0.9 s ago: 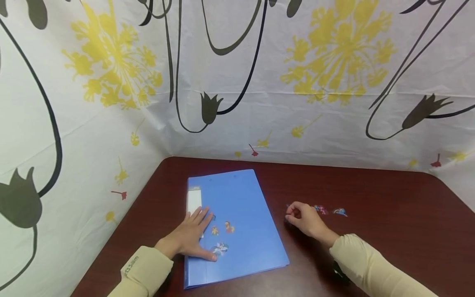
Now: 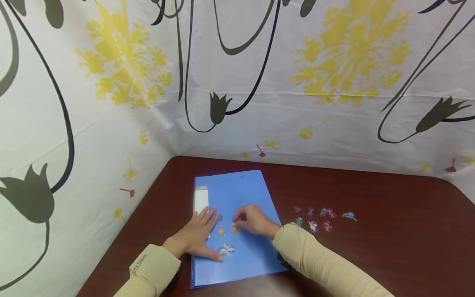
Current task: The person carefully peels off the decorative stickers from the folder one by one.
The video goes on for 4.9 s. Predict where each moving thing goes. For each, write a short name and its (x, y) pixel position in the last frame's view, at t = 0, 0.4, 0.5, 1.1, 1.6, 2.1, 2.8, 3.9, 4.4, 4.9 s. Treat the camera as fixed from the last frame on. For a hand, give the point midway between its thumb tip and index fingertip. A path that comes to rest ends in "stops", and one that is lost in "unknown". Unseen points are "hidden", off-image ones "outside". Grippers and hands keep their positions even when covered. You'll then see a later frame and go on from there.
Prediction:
orange pony sticker: (235, 228) (235, 227) (236, 227) (235, 228) (235, 227) (235, 228) (237, 229) (271, 229) (314, 225) (340, 227)
right hand: (239, 222) (238, 223) (237, 223) (238, 227) (237, 226) (238, 226) (241, 230) (273, 224) (318, 219) (343, 221)

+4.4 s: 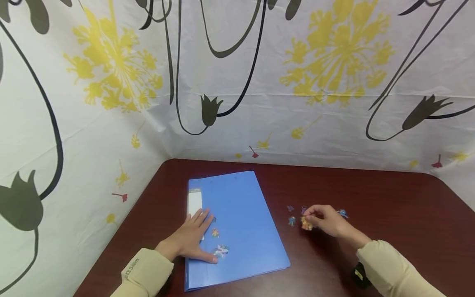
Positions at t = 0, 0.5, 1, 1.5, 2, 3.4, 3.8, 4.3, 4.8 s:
orange pony sticker: (306, 224) (331, 224) (336, 226) stops
right hand: (309, 217) (334, 219) (339, 221) (339, 221) (344, 223) (237, 230) (227, 242) stops

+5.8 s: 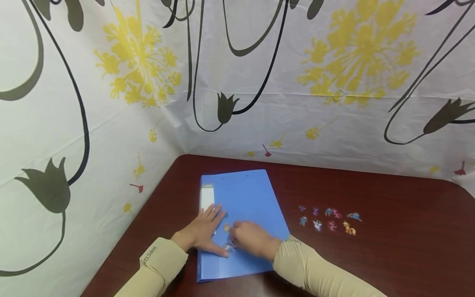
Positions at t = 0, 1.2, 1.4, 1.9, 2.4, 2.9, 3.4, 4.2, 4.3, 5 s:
white winged pony sticker: (230, 247) (230, 247) (230, 246) (231, 243) (251, 239) (302, 235) (343, 228) (369, 230) stops
right hand: (236, 241) (239, 243) (239, 244) (242, 241) (263, 236) (312, 232) (356, 228) (383, 231) stops

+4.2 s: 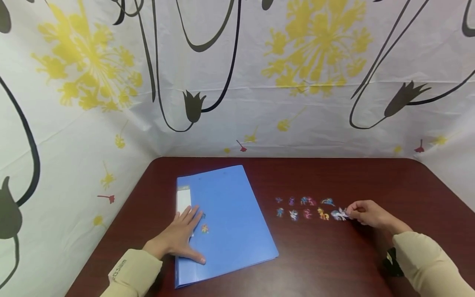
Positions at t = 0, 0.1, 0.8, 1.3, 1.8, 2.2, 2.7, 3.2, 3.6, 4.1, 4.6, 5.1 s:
blue plastic folder: (220, 224) (220, 224) (220, 224) (220, 224) (226, 228) stops
right hand: (352, 214) (351, 214) (353, 216) (352, 211) (303, 196) (259, 201) (237, 208) (213, 217) (210, 218) stops

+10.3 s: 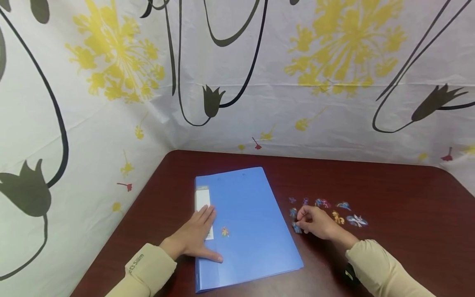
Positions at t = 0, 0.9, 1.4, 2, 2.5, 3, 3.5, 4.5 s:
right hand: (302, 222) (302, 227) (303, 229) (295, 221) (252, 221) (227, 230) stops

